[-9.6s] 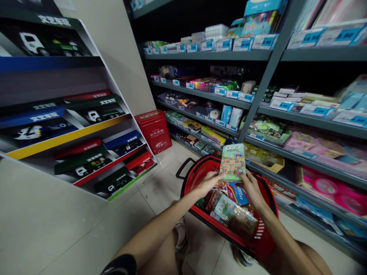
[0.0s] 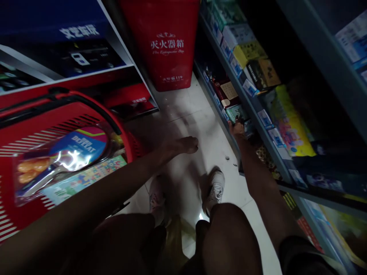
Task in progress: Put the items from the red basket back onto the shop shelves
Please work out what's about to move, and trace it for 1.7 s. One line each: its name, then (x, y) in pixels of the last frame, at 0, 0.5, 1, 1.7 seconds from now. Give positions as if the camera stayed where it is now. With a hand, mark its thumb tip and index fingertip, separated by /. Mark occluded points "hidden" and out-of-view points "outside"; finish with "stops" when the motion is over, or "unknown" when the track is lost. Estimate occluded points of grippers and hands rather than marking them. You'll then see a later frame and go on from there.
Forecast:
green illustrated board game box: (85, 180) (85, 180) (84, 198) (164, 120)
left hand: (194, 151)/(194, 150) (84, 201)/(101, 184) (62, 213)/(44, 214) (73, 203)/(81, 152)

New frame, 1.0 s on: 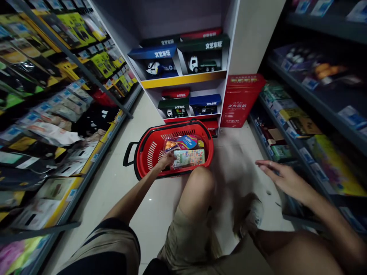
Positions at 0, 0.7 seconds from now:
green illustrated board game box: (189, 158) (251, 126)
left hand: (183, 159)/(178, 157) (229, 136)/(225, 130)
right hand: (261, 166)/(255, 162) (257, 150)/(251, 149)

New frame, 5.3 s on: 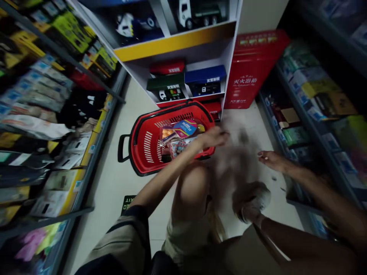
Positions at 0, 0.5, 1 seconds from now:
light blue game box: (181, 147) (186, 146) (190, 146)
right hand: (257, 157)/(256, 157) (240, 171)/(239, 165) (242, 167)/(242, 162)

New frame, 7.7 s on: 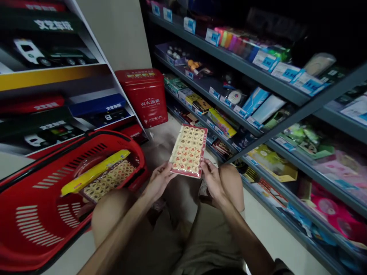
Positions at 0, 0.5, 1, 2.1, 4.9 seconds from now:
red-edged Chinese chess set: (189, 151) (193, 147) (181, 168) (195, 166) (222, 146)
left hand: (173, 162)/(174, 162) (176, 163)/(179, 161) (156, 170)/(169, 165) (177, 172)/(183, 173) (212, 142)/(212, 143)
right hand: (201, 162)/(199, 159) (205, 161)/(203, 155) (211, 165)/(206, 155) (210, 163)/(209, 158) (226, 150)/(228, 149)

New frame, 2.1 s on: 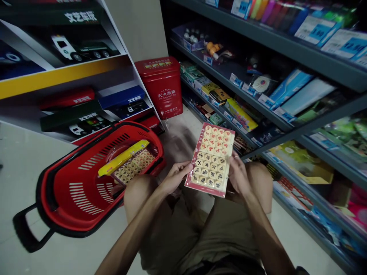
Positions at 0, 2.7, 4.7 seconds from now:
red-edged Chinese chess set: (211, 159) (237, 138) (239, 140)
left hand: (194, 164)/(199, 165) (227, 134)/(227, 135) (228, 138)/(228, 137)
right hand: (228, 158)/(226, 152) (242, 144)/(244, 143) (236, 143)/(234, 146)

